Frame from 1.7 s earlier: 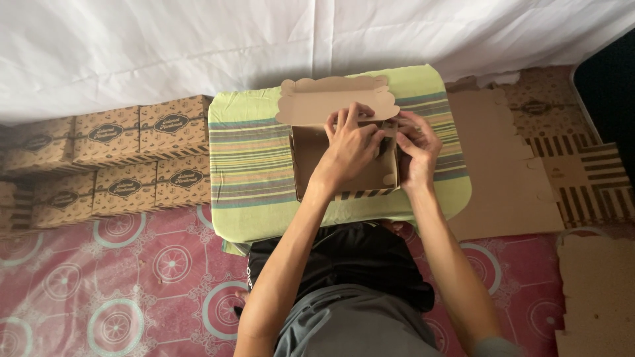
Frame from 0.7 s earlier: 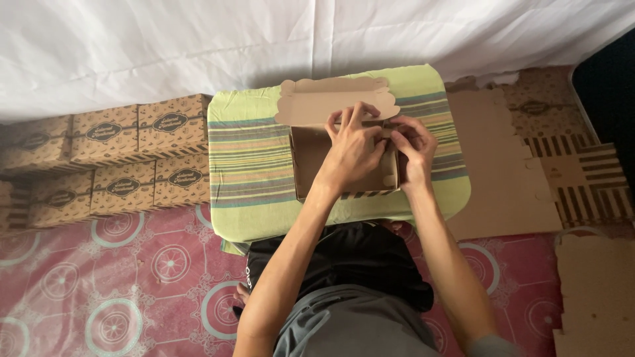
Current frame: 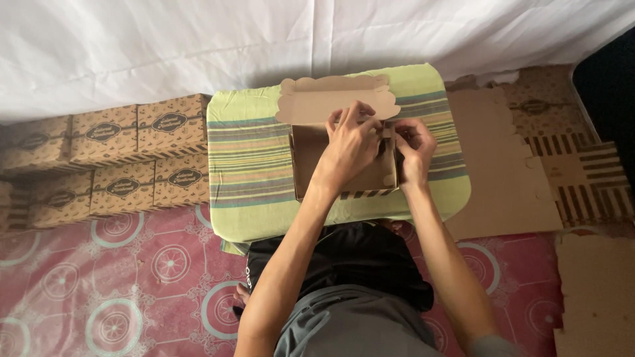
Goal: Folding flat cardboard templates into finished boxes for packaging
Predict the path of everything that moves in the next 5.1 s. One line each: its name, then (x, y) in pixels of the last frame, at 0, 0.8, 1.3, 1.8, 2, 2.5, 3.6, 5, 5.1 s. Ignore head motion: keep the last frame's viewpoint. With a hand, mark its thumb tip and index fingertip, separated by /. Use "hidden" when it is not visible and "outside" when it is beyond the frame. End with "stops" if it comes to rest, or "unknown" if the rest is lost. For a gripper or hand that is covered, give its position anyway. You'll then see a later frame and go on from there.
left hand: (376, 141)/(375, 132) (379, 151)/(381, 140) (384, 181)/(383, 148) (387, 179)/(383, 135) (370, 171)/(374, 140) (298, 137)/(275, 107) (286, 145)/(261, 116) (296, 152)/(293, 143) (297, 152)/(293, 143)
right hand: (390, 135)/(395, 126) (389, 132)/(384, 127) (392, 130)/(383, 127) (396, 129)/(387, 132) (386, 133)/(386, 134) (384, 134)/(384, 133) (316, 163)/(289, 139) (316, 161)/(297, 144) (316, 162)/(298, 147)

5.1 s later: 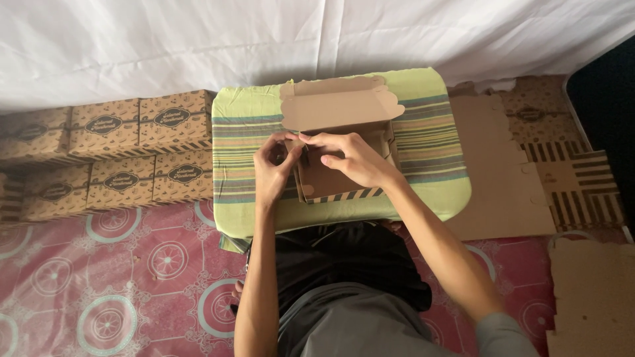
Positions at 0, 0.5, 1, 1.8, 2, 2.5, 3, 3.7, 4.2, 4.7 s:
striped brown cardboard box with scalloped lid: (344, 139) (343, 138) (343, 138) (343, 141) (341, 140) (342, 139) (343, 140) (333, 125) (337, 101) (352, 107)
left hand: (302, 149)/(298, 140) (305, 150)/(297, 131) (310, 155)/(300, 135) (305, 153)/(298, 138) (301, 147)/(296, 139) (300, 152)/(294, 132) (315, 160)/(286, 141) (308, 188)/(287, 145) (318, 173)/(307, 166) (267, 150)/(255, 138)
right hand: (322, 160)/(304, 143) (316, 160)/(293, 139) (305, 138)/(312, 153) (309, 151)/(312, 162) (304, 158)/(316, 162) (384, 134)/(393, 149) (380, 154)/(396, 123) (395, 166)/(431, 140) (368, 148)/(407, 107) (399, 87)/(393, 45)

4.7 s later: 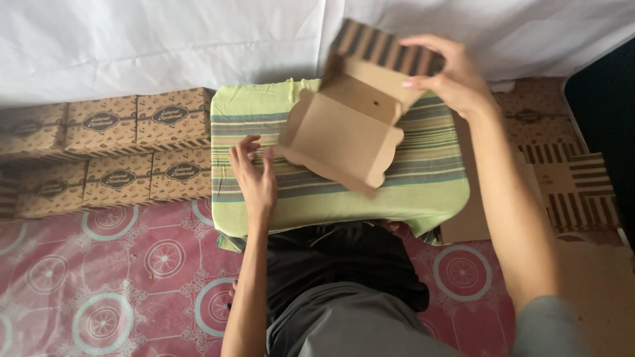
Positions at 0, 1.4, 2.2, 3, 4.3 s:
striped brown cardboard box with scalloped lid: (357, 106) (347, 112) stops
left hand: (271, 149)/(259, 137) (313, 168)/(316, 154) (370, 192)/(362, 171) (368, 186)/(373, 173) (362, 185)/(375, 172)
right hand: (406, 86)/(400, 44) (393, 160)/(384, 145) (385, 168)/(388, 163) (386, 140)/(369, 118) (380, 138)/(372, 118)

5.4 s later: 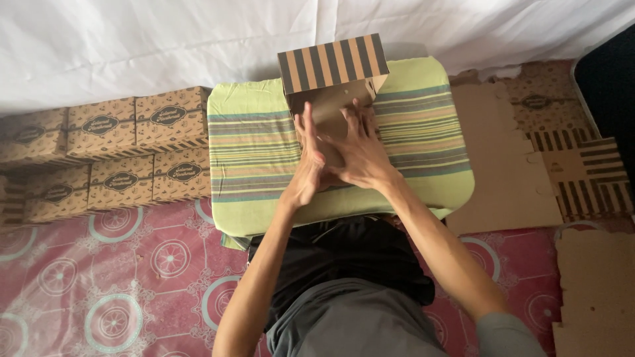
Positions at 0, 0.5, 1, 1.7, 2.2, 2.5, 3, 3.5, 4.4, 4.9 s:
left hand: (316, 155)/(308, 107) (331, 144)/(302, 108) (304, 150)/(305, 125) (308, 169)/(308, 140) (300, 161)/(319, 148) (286, 181)/(302, 174) (300, 190)/(300, 181) (307, 166)/(295, 154) (304, 167)/(301, 161) (349, 174)/(359, 159)
right hand: (325, 171)/(319, 137) (317, 185)/(314, 134) (320, 184)/(311, 131) (319, 183)/(311, 131) (359, 151)/(334, 134) (375, 150)/(355, 140) (404, 170)/(374, 153) (384, 157)/(395, 159) (343, 193)/(328, 172) (377, 186)/(360, 166)

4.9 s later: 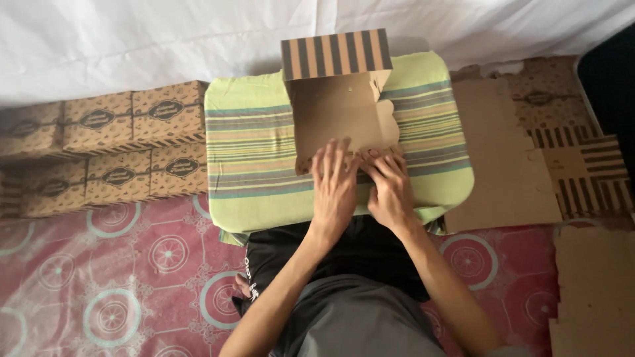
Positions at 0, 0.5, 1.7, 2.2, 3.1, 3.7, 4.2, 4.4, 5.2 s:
left hand: (347, 172)/(358, 157) (331, 183)/(324, 162) (329, 180)/(336, 166) (317, 181)/(320, 164) (300, 170)/(294, 154) (293, 166)/(292, 147) (293, 166)/(279, 143) (292, 167)/(273, 142) (295, 164)/(274, 139)
right hand: (376, 184)/(359, 164) (364, 186)/(357, 160) (378, 195)/(367, 159) (365, 193)/(338, 156) (395, 156)/(388, 147) (399, 160)/(393, 142) (323, 170)/(320, 161) (300, 171)/(297, 163) (300, 170)/(293, 162)

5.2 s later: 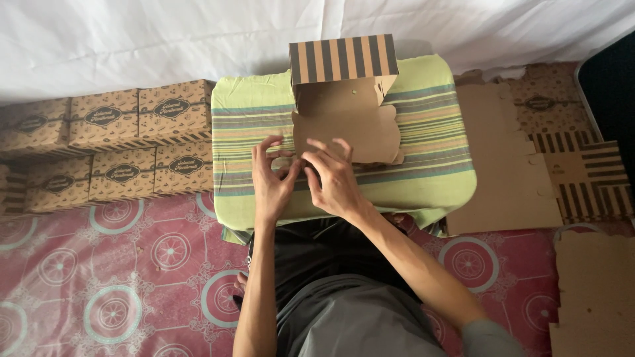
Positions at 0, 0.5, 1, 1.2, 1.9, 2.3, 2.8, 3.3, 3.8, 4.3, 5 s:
left hand: (299, 161)/(280, 136) (298, 161)/(287, 141) (302, 167)/(309, 158) (301, 167)/(307, 160) (310, 167)/(310, 171) (310, 166)/(309, 169) (380, 178)/(394, 158) (377, 179)/(396, 153) (381, 180)/(395, 155) stops
right hand: (305, 167)/(298, 158) (312, 164)/(305, 167) (316, 165)/(308, 169) (321, 162)/(311, 170) (319, 159)/(311, 160) (402, 152)/(405, 139) (394, 154)/(398, 141) stops

